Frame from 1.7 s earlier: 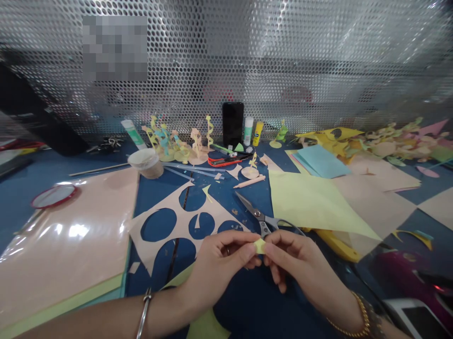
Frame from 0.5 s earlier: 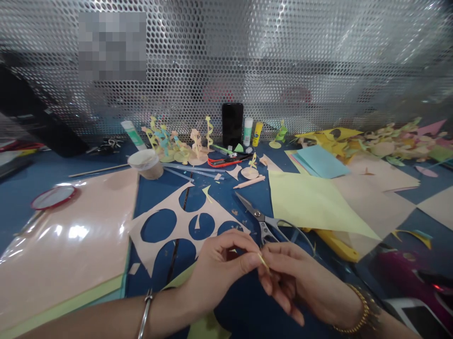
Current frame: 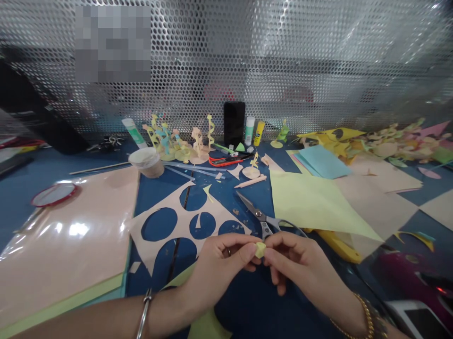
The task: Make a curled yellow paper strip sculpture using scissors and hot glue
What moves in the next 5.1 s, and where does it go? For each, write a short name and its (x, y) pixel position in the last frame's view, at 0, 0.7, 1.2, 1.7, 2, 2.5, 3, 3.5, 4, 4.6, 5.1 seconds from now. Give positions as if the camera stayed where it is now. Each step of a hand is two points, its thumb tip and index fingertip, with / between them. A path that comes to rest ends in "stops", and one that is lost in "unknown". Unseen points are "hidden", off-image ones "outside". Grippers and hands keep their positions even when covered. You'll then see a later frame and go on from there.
left hand: (260, 245)/(265, 244) (259, 247)/(260, 241) (256, 249)/(254, 231) (256, 251)/(256, 234) (258, 254)/(258, 240) (259, 257)/(260, 243) (257, 253)/(258, 238) (258, 257)/(263, 251) (260, 255)/(262, 250) (258, 258)/(266, 246) (258, 256)/(264, 244)
right hand: (258, 251)/(260, 259) (261, 258)/(259, 256) (266, 259)/(265, 266) (263, 259)/(263, 266) (262, 254)/(266, 263) (261, 256)/(267, 265) (263, 253)/(263, 251) (260, 258)/(262, 250) (260, 253)/(260, 243) (261, 251)/(263, 240) (263, 247)/(257, 246)

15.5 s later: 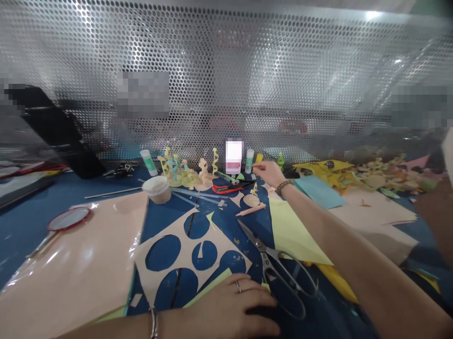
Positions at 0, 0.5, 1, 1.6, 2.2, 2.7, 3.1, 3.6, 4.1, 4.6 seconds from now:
left hand: (269, 337)/(279, 331) (265, 335)/(272, 322) (266, 332)/(272, 321) (268, 333)/(272, 319) (268, 332)/(271, 321) (268, 331)/(271, 320) (268, 335)/(272, 321) (270, 331)/(274, 316) stops
right hand: (252, 169)/(252, 166) (246, 149)/(248, 145) stops

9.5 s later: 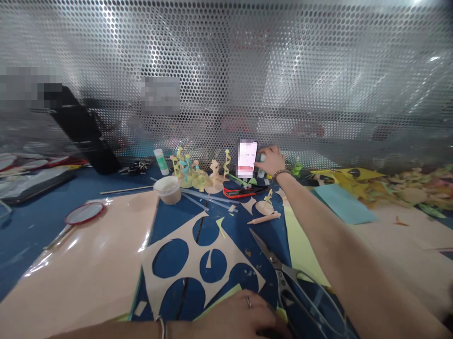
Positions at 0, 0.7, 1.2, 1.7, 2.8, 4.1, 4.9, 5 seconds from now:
left hand: outside outside outside outside (277, 333)/(276, 303) outside (276, 316)/(283, 317) (277, 319)/(283, 310)
right hand: (259, 156)/(262, 151) (259, 157)/(262, 151) (260, 157)/(263, 150) (261, 154)/(264, 149) (300, 311)/(286, 305) (289, 317)/(278, 319) (286, 314)/(281, 317) (286, 312)/(283, 315)

